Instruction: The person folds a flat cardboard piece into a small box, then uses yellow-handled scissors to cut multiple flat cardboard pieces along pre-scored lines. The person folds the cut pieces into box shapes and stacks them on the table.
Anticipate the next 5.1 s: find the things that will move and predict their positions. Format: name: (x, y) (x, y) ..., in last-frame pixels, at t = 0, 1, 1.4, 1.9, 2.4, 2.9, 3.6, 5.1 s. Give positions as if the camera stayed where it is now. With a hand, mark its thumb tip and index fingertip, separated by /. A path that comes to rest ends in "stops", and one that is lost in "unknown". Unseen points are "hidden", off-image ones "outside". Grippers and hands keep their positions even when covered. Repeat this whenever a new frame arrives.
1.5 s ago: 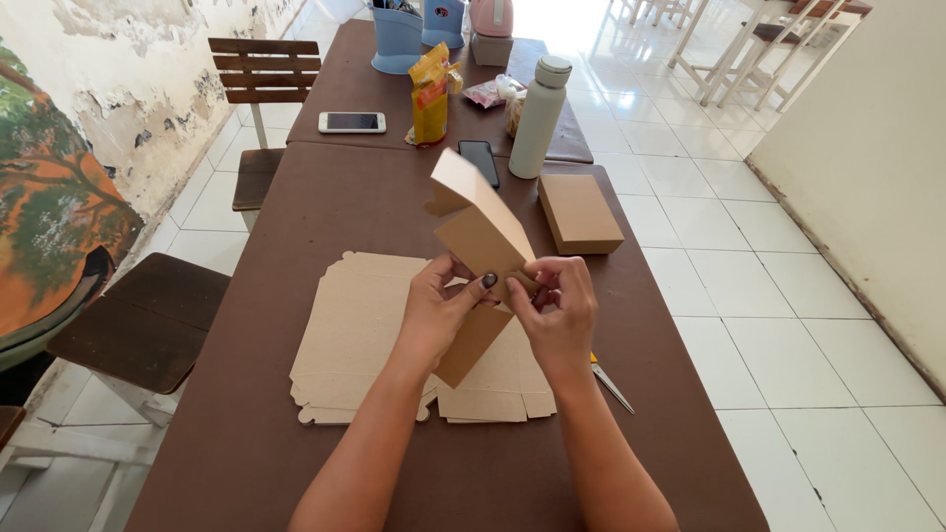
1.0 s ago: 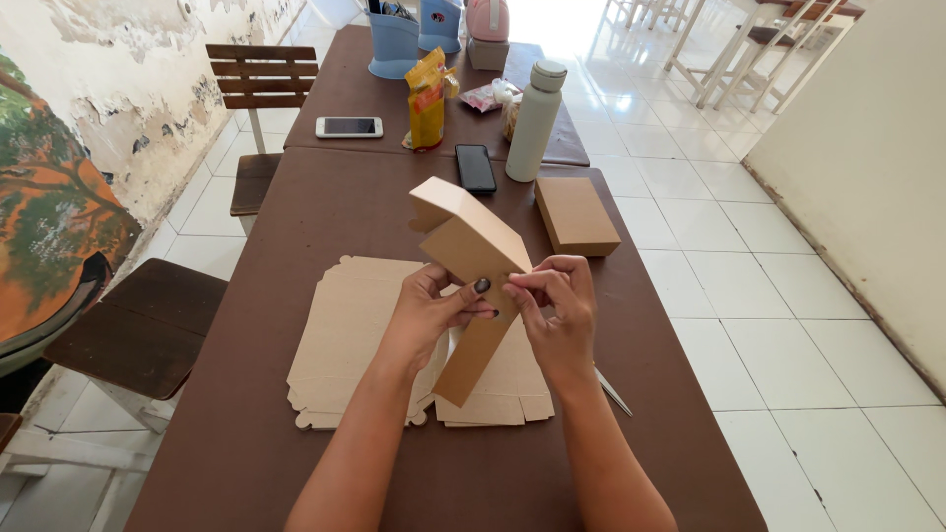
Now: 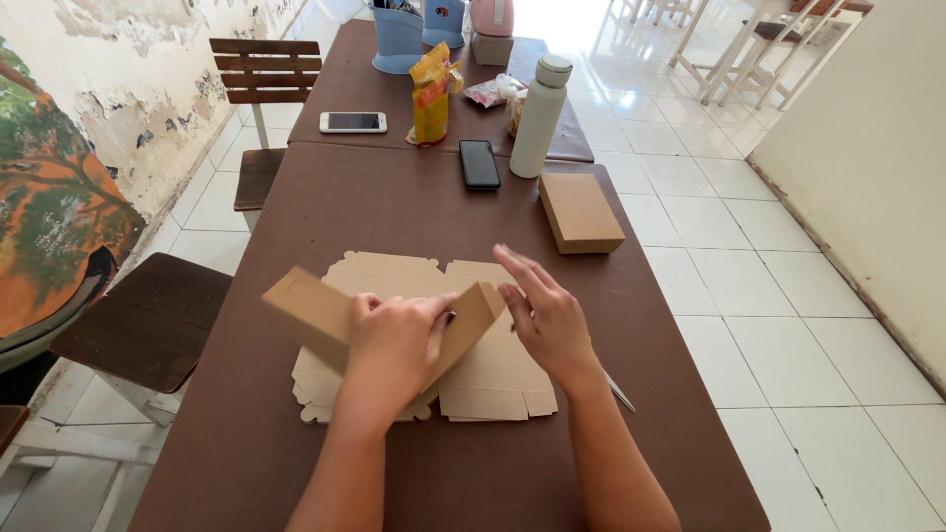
partly folded brown cardboard box: (387, 337) (385, 341) (389, 339) (391, 339) (399, 335) (455, 249) (535, 276) (449, 309)
left hand: (439, 315)/(453, 295) (440, 302)/(438, 313) (433, 312)/(436, 311) (433, 314)/(439, 308) (452, 311)/(463, 304) (492, 316)/(512, 279) (511, 331)/(535, 315) (433, 257)/(438, 269)
right hand: (502, 286)/(501, 250) (481, 308)/(467, 301) (476, 320)/(465, 316) (474, 331)/(462, 321) (469, 335)/(487, 285) (600, 246)/(595, 219) (651, 248)/(646, 231) (561, 312)/(534, 299)

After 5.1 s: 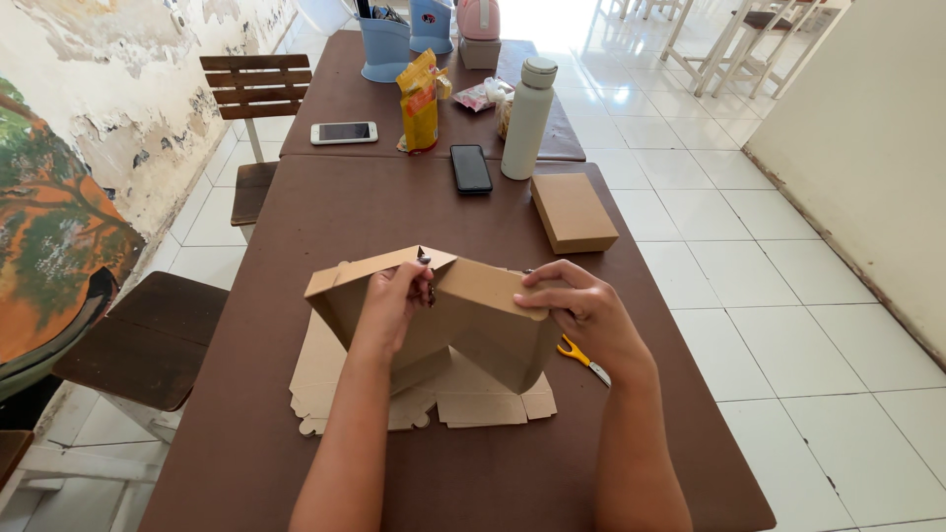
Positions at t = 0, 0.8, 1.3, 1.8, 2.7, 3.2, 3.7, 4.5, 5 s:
partly folded brown cardboard box: (436, 313) (410, 280) (418, 280) (421, 280) (421, 274) (412, 280) (457, 312) (461, 313) (466, 315)
left hand: (420, 263)/(425, 275) (452, 273)/(454, 266) (470, 280)/(474, 278) (474, 281)/(478, 282) (471, 277)/(479, 276) (451, 281)/(455, 273) (475, 309)/(490, 306) (478, 299)/(489, 300) (486, 306)/(496, 295)
right hand: (546, 310)/(517, 299) (491, 320)/(492, 289) (502, 287)/(498, 282) (491, 293)/(497, 289) (492, 282)/(505, 271) (490, 279)/(481, 265) (486, 303)/(479, 285) (502, 302)/(498, 295) (512, 314)/(511, 301)

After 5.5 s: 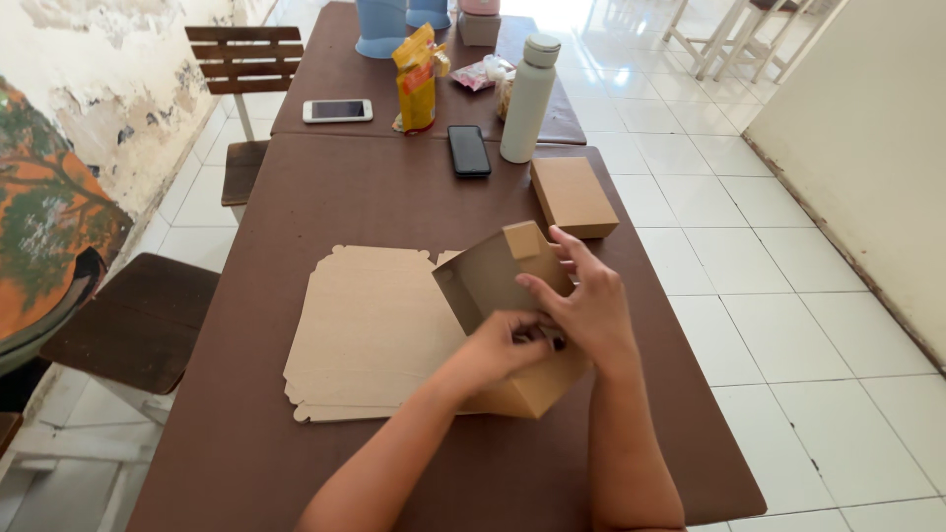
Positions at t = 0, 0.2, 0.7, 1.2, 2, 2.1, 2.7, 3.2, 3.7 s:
partly folded brown cardboard box: (514, 313) (493, 299) (470, 297) (469, 305) (446, 313) (445, 312) (420, 310) stops
left hand: (547, 346)/(559, 333) (537, 353)/(552, 334) (473, 265)/(460, 260) (470, 260)/(471, 253) (503, 280)/(502, 258) (502, 280)/(501, 256) (482, 267)/(481, 254) (474, 262)/(472, 250) (471, 259)/(477, 252)
right hand: (521, 280)/(556, 229) (538, 256)/(561, 228) (484, 295)/(499, 244) (519, 278)/(520, 251) (529, 266)/(523, 265) (527, 265)/(523, 260) (506, 272)/(502, 260) (486, 275)/(483, 254) (489, 272)/(494, 250)

